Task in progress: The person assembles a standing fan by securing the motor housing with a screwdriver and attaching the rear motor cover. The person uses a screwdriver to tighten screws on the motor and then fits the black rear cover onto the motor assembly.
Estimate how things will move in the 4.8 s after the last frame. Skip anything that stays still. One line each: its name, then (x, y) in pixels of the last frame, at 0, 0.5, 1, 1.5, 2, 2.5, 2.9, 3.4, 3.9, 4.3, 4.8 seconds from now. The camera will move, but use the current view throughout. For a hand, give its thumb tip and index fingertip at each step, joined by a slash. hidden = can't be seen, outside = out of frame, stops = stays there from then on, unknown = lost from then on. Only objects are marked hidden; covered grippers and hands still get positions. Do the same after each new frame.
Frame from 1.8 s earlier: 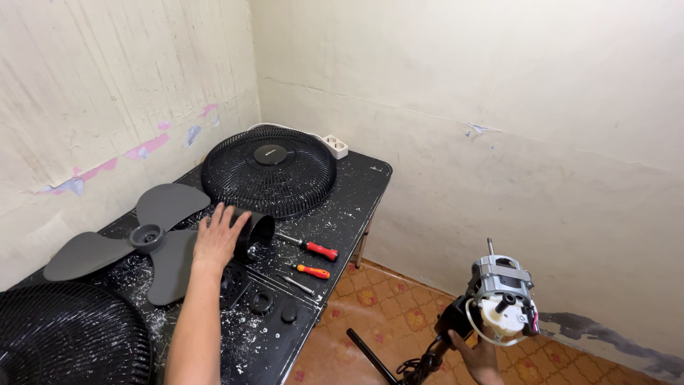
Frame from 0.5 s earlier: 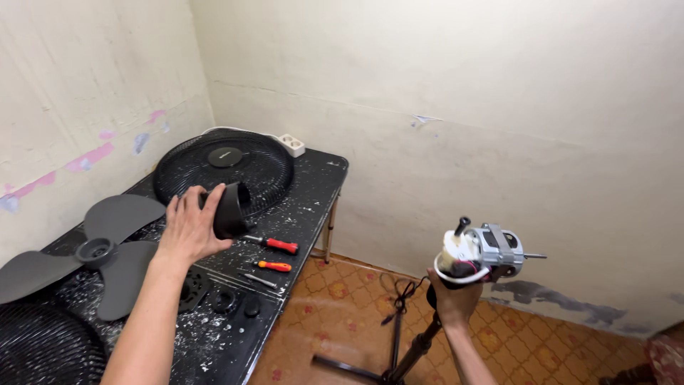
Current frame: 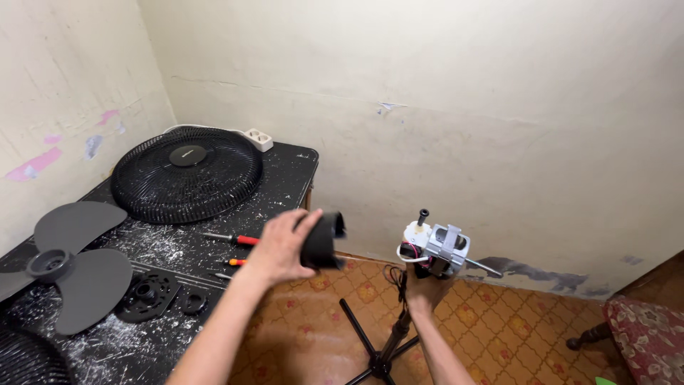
black rear motor cover: (318, 240) (367, 237) (379, 232) (392, 228) (398, 230) (394, 228) (401, 232) (393, 231) (404, 234) stops
left hand: (312, 272)/(318, 211) (365, 270)/(360, 210) (372, 267)/(381, 204) (377, 257)/(396, 201) (385, 255)/(387, 195) (387, 236)/(367, 197) (388, 225)/(377, 206) (372, 224)/(373, 214) (386, 224)/(385, 214) (389, 220)/(382, 204) (386, 218)/(388, 202)
right hand: (406, 257)/(447, 248) (403, 268)/(415, 262) (398, 273)/(408, 264) (400, 287)/(424, 262) (433, 280)/(444, 221) (422, 269)/(443, 218) (423, 279)/(444, 211) (429, 276)/(444, 218) (438, 280)/(446, 214) (439, 270)/(449, 229) (437, 272)/(448, 243)

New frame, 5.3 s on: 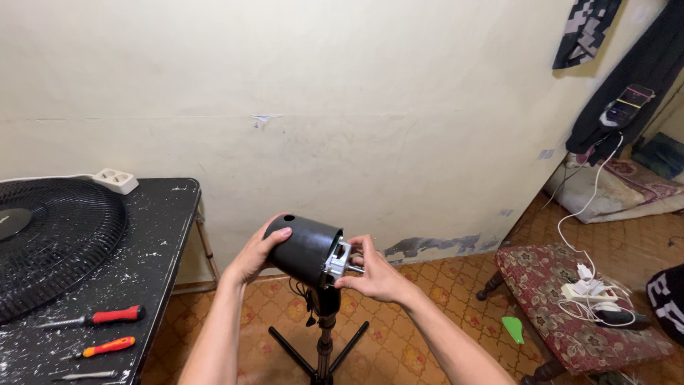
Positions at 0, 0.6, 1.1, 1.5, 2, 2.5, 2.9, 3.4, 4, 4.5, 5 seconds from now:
black rear motor cover: (303, 248) (309, 254) (312, 250) (300, 251) (307, 252) (307, 239) (338, 232) (325, 248) (329, 258) stops
fan stand with motor: (327, 299) (325, 302) (325, 294) (321, 298) (325, 302) (315, 308) (336, 295) (333, 310) (332, 319) (336, 312) (334, 322)
left hand: (286, 231)/(291, 216) (290, 250)/(293, 221) (288, 239)/(284, 227) (312, 291)/(303, 263) (332, 289)/(321, 274) (319, 284)/(314, 262) (337, 278)/(288, 232) (334, 278)/(297, 225) (327, 289)/(312, 231) (332, 280)/(306, 227) (331, 286)/(303, 240)
right hand: (334, 286)/(350, 243) (331, 295)/(347, 228) (341, 277)/(358, 224) (331, 309)/(340, 259) (323, 311)/(330, 265) (306, 298)/(330, 266) (331, 288)/(349, 258) (328, 309)/(335, 279) (325, 310)/(327, 286) (329, 298)/(333, 275) (337, 294)/(350, 233)

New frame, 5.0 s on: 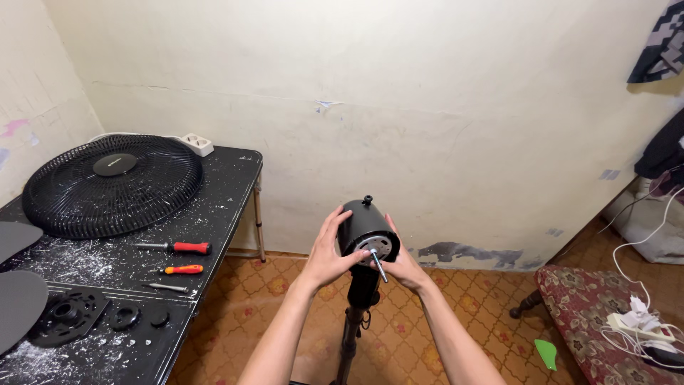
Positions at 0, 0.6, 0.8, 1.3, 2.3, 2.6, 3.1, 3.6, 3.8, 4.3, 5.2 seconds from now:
black rear motor cover: (367, 227) (363, 231) (366, 229) (369, 232) (375, 235) (374, 245) (379, 249) (383, 246) (390, 248) (388, 250) (376, 237)
fan stand with motor: (363, 289) (363, 293) (364, 292) (366, 296) (369, 298) (368, 305) (371, 304) (372, 301) (373, 303) (372, 303) (368, 297)
left hand: (367, 254)/(348, 210) (368, 273)/(323, 231) (371, 267)/(333, 223) (374, 269)/(336, 229) (380, 274)/(340, 228) (380, 291)/(338, 230) (380, 282)/(350, 235) (383, 279)/(369, 223) (394, 277)/(391, 227) (391, 274)/(390, 232) (374, 274)/(374, 221)
right hand: (370, 265)/(389, 215) (372, 265)/(381, 219) (382, 271)/(389, 214) (363, 205)/(365, 203) (374, 194)/(362, 211) (379, 205)/(367, 211) (379, 212)/(370, 205) (382, 207)/(382, 212) (378, 207)/(382, 218) (378, 196)/(381, 213) (391, 301)/(395, 252)

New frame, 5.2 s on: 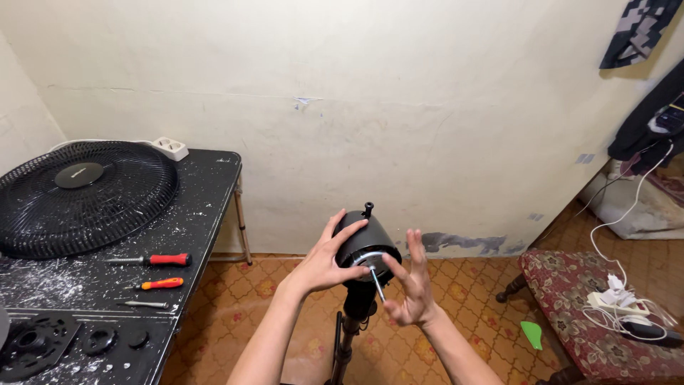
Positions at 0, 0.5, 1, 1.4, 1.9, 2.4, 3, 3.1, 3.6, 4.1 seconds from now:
black rear motor cover: (364, 238) (366, 233) (362, 225) (354, 224) (351, 215) (352, 207) (362, 202) stops
fan stand with motor: (359, 301) (360, 300) (358, 293) (352, 286) (353, 277) (355, 270) (361, 261) stops
left hand: (364, 277)/(362, 222) (364, 270)/(373, 217) (367, 301)/(355, 259) (375, 267)/(364, 248) (370, 273)/(361, 245) (353, 245)/(329, 201) (363, 226)/(371, 196) (363, 228)/(371, 196) (364, 228)/(371, 196) (368, 239)/(368, 193)
right hand: (384, 303)/(385, 253) (366, 262)/(369, 237) (379, 254)/(386, 224) (364, 252)/(366, 227) (368, 236)/(369, 212) (359, 240)/(374, 202) (378, 247)/(382, 242) (378, 245)/(384, 242) (383, 247)/(387, 242) (376, 234)/(378, 247)

